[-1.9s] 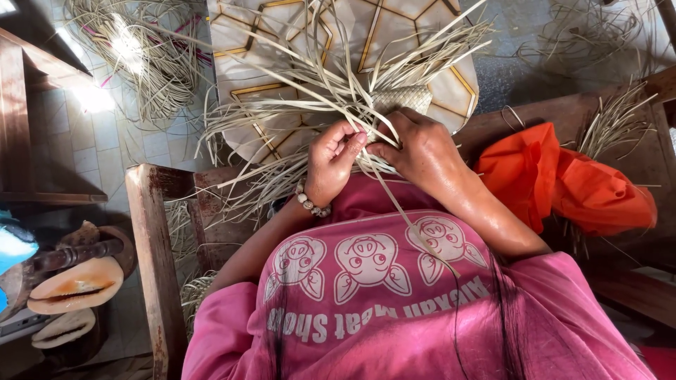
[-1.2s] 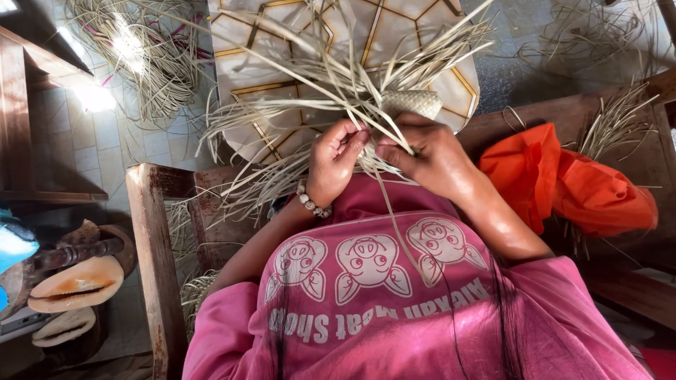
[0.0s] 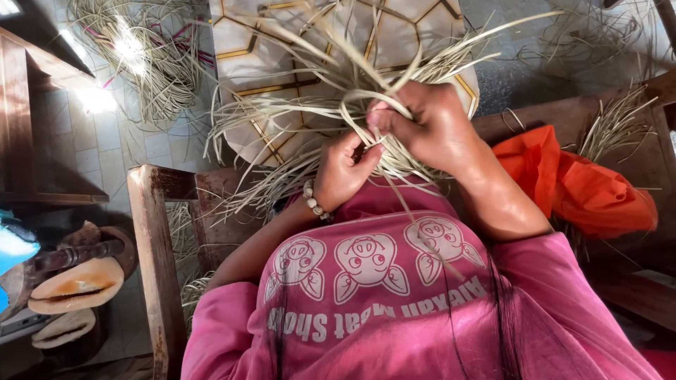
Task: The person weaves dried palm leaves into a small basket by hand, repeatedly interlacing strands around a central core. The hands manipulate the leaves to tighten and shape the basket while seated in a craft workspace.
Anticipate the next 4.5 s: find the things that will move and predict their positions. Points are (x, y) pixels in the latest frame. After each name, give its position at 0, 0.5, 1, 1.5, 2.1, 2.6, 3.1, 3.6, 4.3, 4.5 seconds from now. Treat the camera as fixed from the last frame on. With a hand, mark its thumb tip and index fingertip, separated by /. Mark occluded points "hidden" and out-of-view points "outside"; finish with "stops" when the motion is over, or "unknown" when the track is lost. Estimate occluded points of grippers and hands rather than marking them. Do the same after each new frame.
partly woven palm-leaf basket with loose strands: (391, 132) (392, 120) (388, 116) (391, 135) (385, 130) (390, 120) (388, 117) (392, 134) (383, 128) (385, 135)
left hand: (382, 146)/(382, 137) (358, 137)/(361, 128) (366, 135)/(366, 136) (380, 138)/(374, 133) (372, 134)/(366, 126) (369, 132)/(366, 126) (364, 132)/(367, 128) (381, 142)/(380, 131) (370, 140)/(366, 131) (367, 136)/(362, 128)
right hand: (362, 120)/(371, 117) (384, 181)/(385, 177) (372, 150)/(383, 145) (373, 113)/(366, 105) (364, 120)/(374, 112) (381, 160)/(378, 153) (370, 144)/(382, 135) (374, 111)/(376, 129) (363, 124)/(374, 118) (377, 124)/(386, 119)

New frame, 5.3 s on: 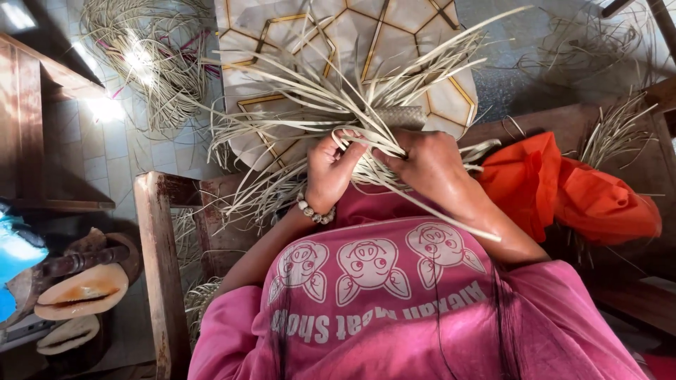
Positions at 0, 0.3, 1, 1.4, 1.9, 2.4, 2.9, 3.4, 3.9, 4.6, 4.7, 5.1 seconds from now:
partly woven palm-leaf basket with loose strands: (388, 131) (388, 145) (386, 144) (388, 146) (387, 144) (387, 131) (395, 125) (381, 125) (384, 127) (388, 107) (389, 110) (398, 101)
left hand: (367, 138)/(366, 135) (369, 137)/(371, 134) (372, 147)/(372, 129) (385, 152)/(377, 132) (375, 139)/(374, 129) (371, 122)/(368, 120) (389, 113)/(381, 124) (352, 88)/(351, 91) (208, 32)/(234, 42) (325, 159)/(331, 157) (316, 129)/(322, 131) (341, 174)/(341, 174)
right hand: (374, 154)/(389, 150) (378, 144)/(379, 148) (380, 131)/(387, 120) (353, 113)/(378, 113) (374, 139)/(376, 127) (456, 91)/outside (358, 180)/(386, 122) (416, 172)/(413, 166) (405, 180)/(407, 163) (392, 137)/(401, 145) (387, 153)/(397, 157) (404, 144)/(411, 151)

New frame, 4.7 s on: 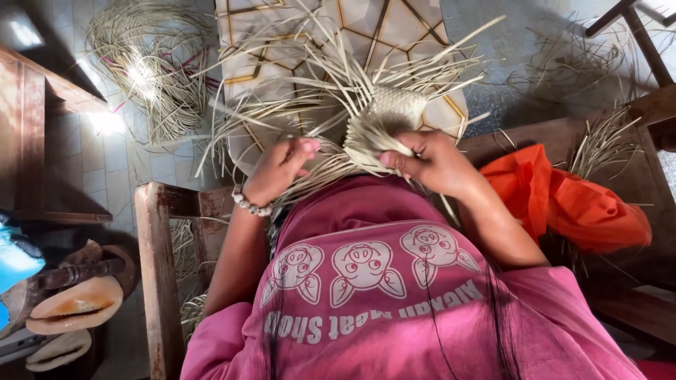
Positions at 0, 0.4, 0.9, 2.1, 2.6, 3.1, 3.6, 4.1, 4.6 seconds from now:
partly woven palm-leaf basket with loose strands: (382, 122) (391, 114) (363, 115) (333, 109) (331, 109) (321, 118) (315, 122) (297, 102) (263, 98)
left hand: (313, 141)/(319, 142) (338, 183)/(337, 184) (311, 80)/(298, 86) (312, 115)/(314, 144) (300, 119)/(305, 145) (296, 121)/(298, 145) (278, 123)/(288, 136) (261, 122)/(270, 126) (218, 114)/(232, 121)
right hand: (381, 163)/(391, 166) (397, 154)/(403, 160) (353, 169)/(361, 161) (327, 157)/(345, 109) (339, 151)/(367, 90) (336, 168)/(342, 137) (356, 181)/(352, 177) (392, 62)/(407, 66) outside/(566, 11)

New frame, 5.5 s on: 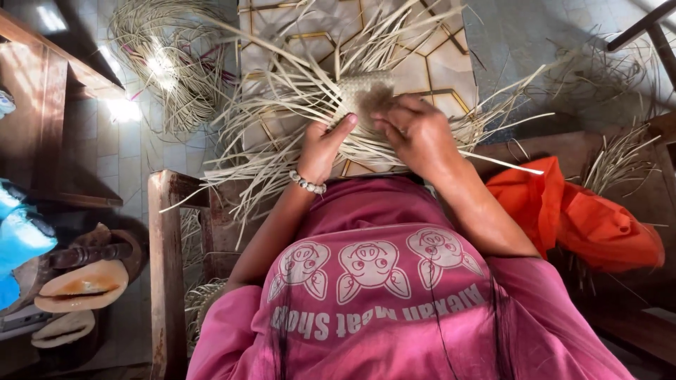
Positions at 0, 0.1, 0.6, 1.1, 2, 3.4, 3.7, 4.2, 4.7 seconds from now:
partly woven palm-leaf basket with loose strands: (364, 103) (360, 101) (364, 107) (358, 112) (368, 145) (376, 153) (379, 157) (384, 155) (392, 136)
left hand: (359, 117)/(357, 111) (353, 115)/(348, 110) (355, 113)/(342, 129) (334, 118)/(336, 121) (352, 124)/(336, 94) (349, 128)/(349, 116) (338, 124)/(342, 123) (333, 128)/(336, 119) (356, 131)/(358, 131)
right hand: (376, 128)/(378, 125) (366, 134)/(371, 125) (362, 124)/(361, 112) (352, 123)/(354, 117) (343, 120)/(350, 114) (357, 129)/(362, 128) (361, 129)/(367, 134) (374, 130)/(372, 131) (368, 183)/(370, 183)

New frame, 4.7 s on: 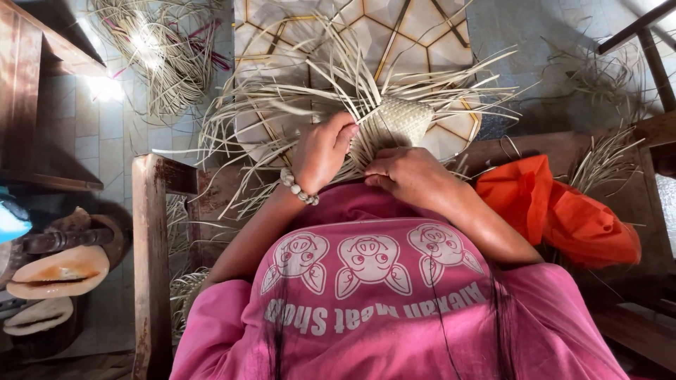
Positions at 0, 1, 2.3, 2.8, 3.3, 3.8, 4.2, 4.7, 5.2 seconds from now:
partly woven palm-leaf basket with loose strands: (391, 129) (404, 137) (398, 147) (408, 141) (403, 141) (410, 141) (405, 144) (396, 146) (398, 145)
left hand: (354, 122)/(356, 123) (371, 162)/(375, 167) (387, 170)/(386, 169) (375, 164)/(373, 171) (374, 157)/(371, 170) (366, 148)/(376, 155) (378, 148)/(372, 147) stops
right hand: (365, 177)/(367, 177) (389, 157)/(392, 171) (382, 164)/(382, 158) (389, 188)/(396, 189) (399, 161)/(403, 162) (387, 167)/(397, 175) (409, 149)/(414, 144) (380, 145)/(377, 139) (374, 130)/(377, 137)

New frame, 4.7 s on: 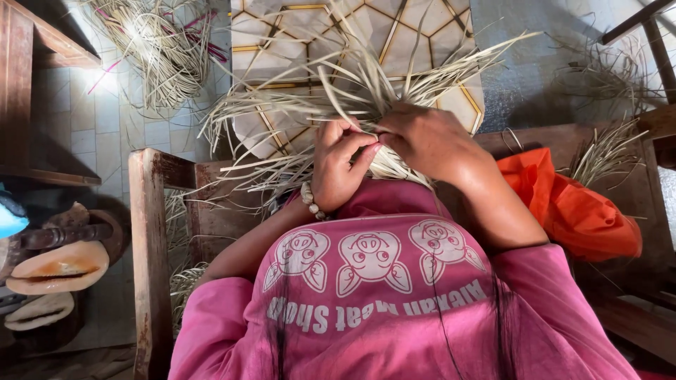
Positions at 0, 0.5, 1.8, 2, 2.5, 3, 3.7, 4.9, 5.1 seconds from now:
partly woven palm-leaf basket with loose strands: (399, 139) (401, 139) (413, 137) (415, 135) (403, 119) (404, 127) (392, 132) (395, 141) (396, 143)
left hand: (379, 146)/(374, 143) (375, 144)/(378, 142) (378, 147)/(378, 140) (388, 151)/(389, 143) (378, 146)/(382, 142) (377, 144)/(379, 141) (374, 149)/(371, 146) (390, 162)/(390, 148) (377, 156)/(380, 153)
right hand: (383, 139)/(379, 133) (377, 124)/(380, 130) (492, 136)/(476, 157) (411, 159)/(408, 166) (384, 157)/(393, 148) (398, 151)/(405, 127) (370, 137)/(370, 137) (354, 126)/(362, 117) (356, 142)/(360, 135)

